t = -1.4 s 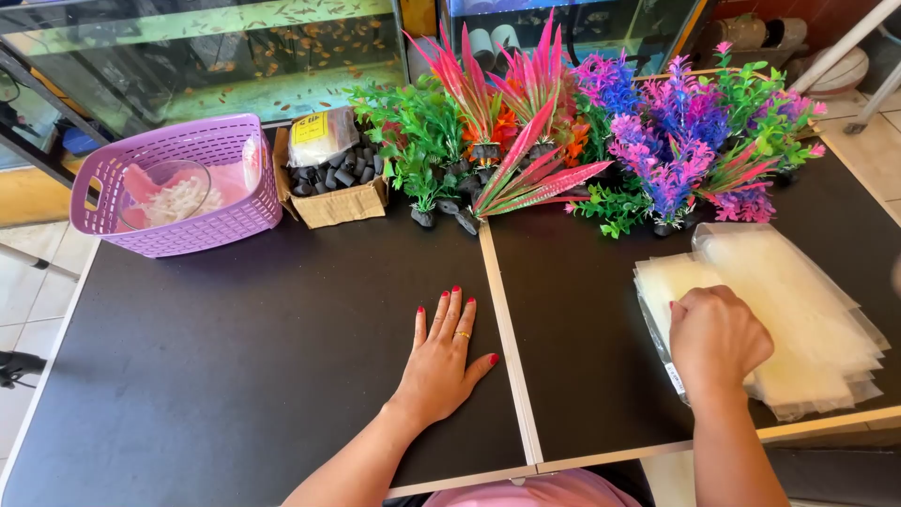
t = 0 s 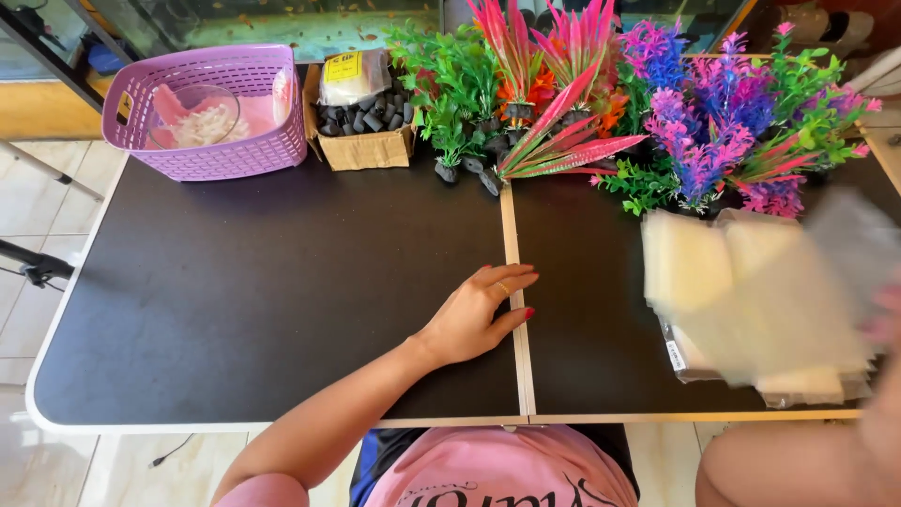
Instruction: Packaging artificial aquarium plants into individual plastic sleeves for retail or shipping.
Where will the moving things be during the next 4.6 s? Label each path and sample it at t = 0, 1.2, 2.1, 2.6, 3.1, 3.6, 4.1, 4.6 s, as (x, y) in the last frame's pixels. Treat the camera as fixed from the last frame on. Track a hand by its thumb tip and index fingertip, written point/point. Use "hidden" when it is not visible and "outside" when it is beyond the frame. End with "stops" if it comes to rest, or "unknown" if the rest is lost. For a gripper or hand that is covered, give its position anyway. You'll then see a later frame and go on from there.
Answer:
clear plastic sleeve: hidden (539, 261) (486, 208) (491, 292) (517, 289) (514, 300) (500, 306) (504, 304)
left hand: (530, 314)/(535, 276) (513, 287)/(516, 285) (394, 183)/(403, 199) (457, 204)/(453, 216) (488, 225)/(486, 216) (506, 246)/(500, 257) (506, 240)/(506, 244) (517, 253)/(510, 260)

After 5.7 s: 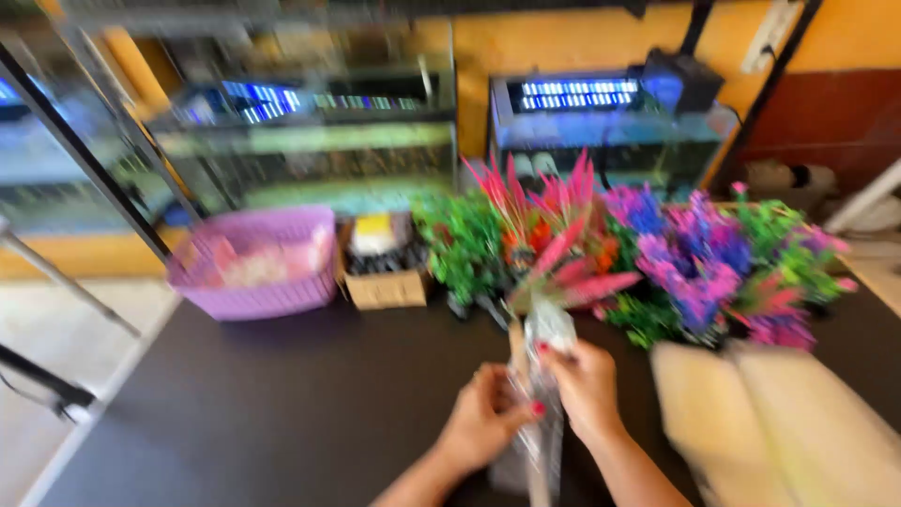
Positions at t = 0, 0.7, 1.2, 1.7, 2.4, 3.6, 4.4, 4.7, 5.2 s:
clear plastic sleeve: (535, 401) (553, 362) (576, 342) (566, 360) (538, 403) (515, 425) (506, 430) (513, 434) (514, 436)
left hand: (542, 414)/(524, 394) (522, 402)/(518, 399) (500, 392)/(499, 386) (525, 387)/(518, 360) (539, 401)/(538, 401) (520, 367)/(517, 371) (511, 364)/(513, 371) (516, 369)/(512, 377) (519, 371)/(517, 379)
right hand: (544, 359)/(548, 369) (568, 329)/(568, 322) (637, 304)/(630, 300) (601, 314)/(598, 316) (578, 322)/(568, 318) (523, 357)/(528, 366) (570, 329)/(572, 318) (681, 302)/(732, 281) (711, 306)/(723, 311)

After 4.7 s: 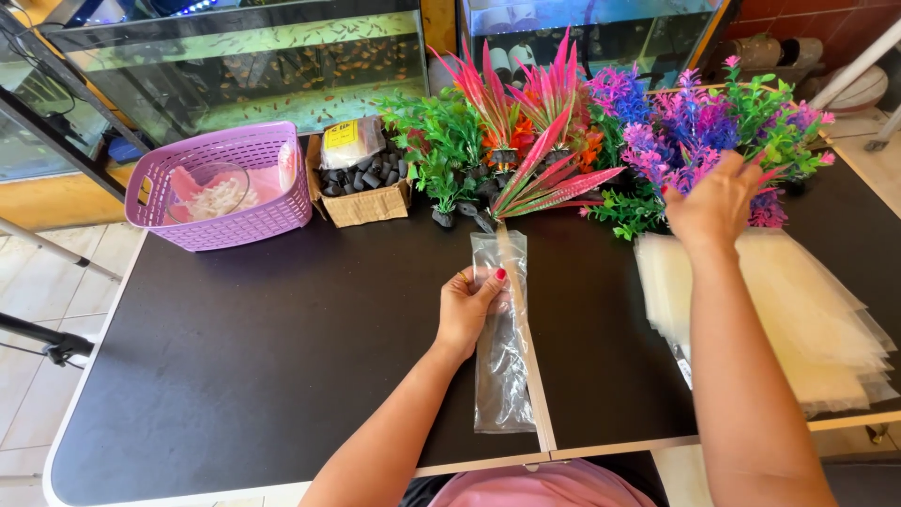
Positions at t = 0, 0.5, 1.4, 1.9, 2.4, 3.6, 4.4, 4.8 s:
clear plastic sleeve: (503, 334) (503, 335) (496, 343) (489, 347) (491, 347) (490, 356) (488, 362) (488, 364)
blue and pink artificial plant: (686, 175) (700, 166) (589, 159) (580, 192) (590, 201) (545, 216) (513, 231) (482, 223)
left hand: (502, 274)/(498, 282) (505, 275)/(503, 283) (497, 268)/(499, 278) (514, 279)/(495, 280) (510, 275)/(502, 276) (511, 277)/(503, 275) (503, 273)/(496, 253) (479, 262)/(477, 273)
right hand: (667, 190)/(720, 162) (696, 191)/(707, 195) (570, 194)/(578, 182) (542, 229)/(552, 219) (535, 228)/(548, 216) (515, 251)/(524, 240) (502, 269)/(505, 259) (489, 287)/(506, 215)

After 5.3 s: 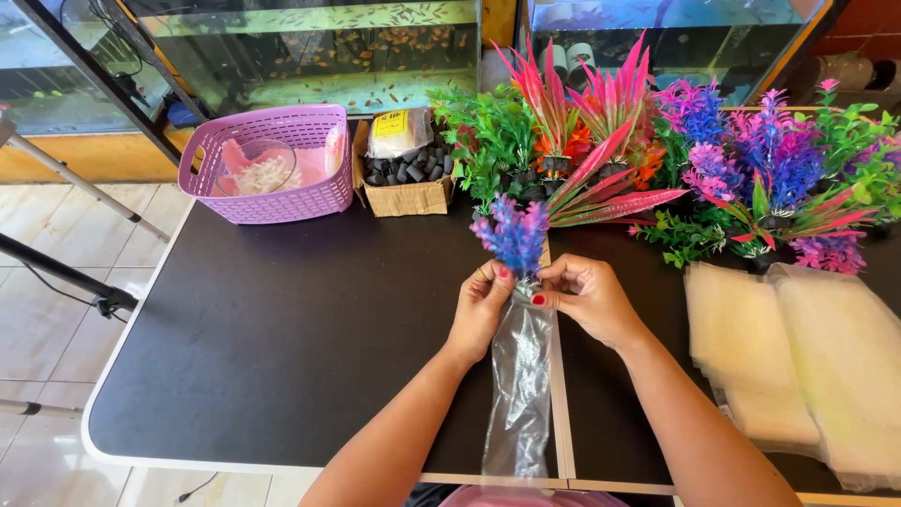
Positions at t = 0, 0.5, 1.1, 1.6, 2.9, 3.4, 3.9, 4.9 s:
clear plastic sleeve: (521, 380) (526, 380) (539, 378) (494, 382) (542, 381) (563, 379) (535, 380) (536, 375)
blue and pink artificial plant: (515, 245) (534, 242) (528, 250) (526, 261) (535, 263) (533, 259) (532, 275) (529, 272)
left hand: (506, 263)/(511, 281) (523, 278)/(516, 277) (520, 274)/(515, 277) (510, 266)/(507, 271) (514, 270)/(515, 271) (524, 279)/(520, 277) stops
right hand: (530, 297)/(536, 277) (531, 294)/(541, 284) (541, 280)/(549, 284) (532, 280)/(541, 285) (547, 270)/(554, 274) (551, 268)/(557, 271) (547, 267)/(549, 273) (548, 275)/(557, 277)

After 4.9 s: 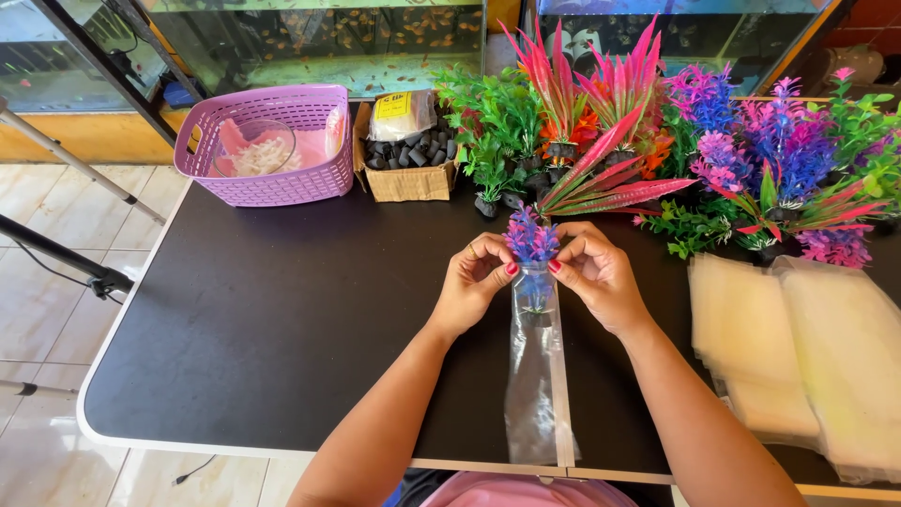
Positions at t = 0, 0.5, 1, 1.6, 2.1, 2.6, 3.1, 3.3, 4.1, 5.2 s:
clear plastic sleeve: (536, 363) (520, 363) (514, 362) (514, 362) (521, 366) (539, 366) (543, 362) (514, 364) (548, 318) (564, 296)
blue and pink artificial plant: (532, 259) (528, 274) (527, 279) (527, 283) (527, 290) (535, 295) (536, 312) (520, 324) (564, 294) (573, 290)
left hand: (521, 265)/(513, 263) (515, 256)/(509, 259) (513, 258)/(506, 260) (513, 258)/(508, 260) (512, 258)/(508, 260) (522, 266)/(516, 263) (516, 261)/(514, 262) (515, 258)/(514, 255) (564, 334)/(562, 315) (555, 338)/(564, 318)
right hand: (551, 262)/(560, 265) (549, 264)/(557, 266) (550, 264)/(558, 265) (549, 263)/(555, 264) (545, 262)/(551, 267) (549, 262)/(555, 265) (546, 261)/(550, 262) (543, 269)/(546, 269) (591, 238)/(593, 249) (628, 225)/(610, 215)

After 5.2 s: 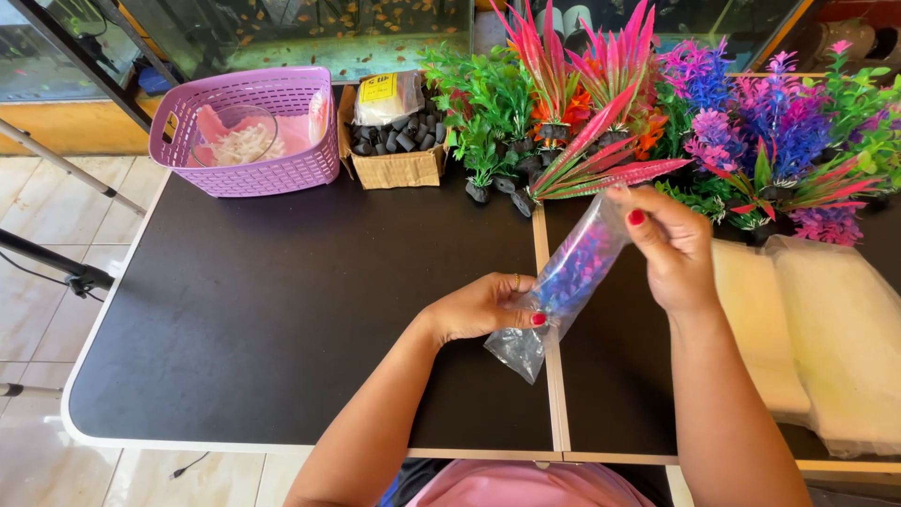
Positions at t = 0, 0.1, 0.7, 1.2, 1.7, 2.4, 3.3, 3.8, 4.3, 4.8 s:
clear plastic sleeve: (562, 284) (579, 283) (582, 273) (571, 276) (564, 294) (572, 284) (575, 277) (581, 272) (568, 255) (568, 272)
blue and pink artificial plant: (572, 277) (579, 283) (572, 305) (546, 302) (538, 312) (546, 307) (551, 297) (550, 295) (538, 284) (538, 291)
left hand: (554, 327)/(562, 306) (549, 334)/(558, 310) (551, 345)/(572, 295) (528, 348)/(535, 329) (515, 352)/(525, 330) (529, 357)/(529, 336) (540, 347)/(541, 322) (533, 346)/(537, 323) (528, 332)/(530, 306) (523, 338)/(525, 312)
right hand: (628, 210)/(609, 199) (643, 209)/(630, 200) (610, 206)/(594, 205) (652, 179)/(648, 187) (634, 225)/(632, 243) (647, 199)/(648, 205) (650, 198)/(647, 196) (677, 191)/(673, 200) (674, 189)/(662, 178) (658, 200)/(658, 205)

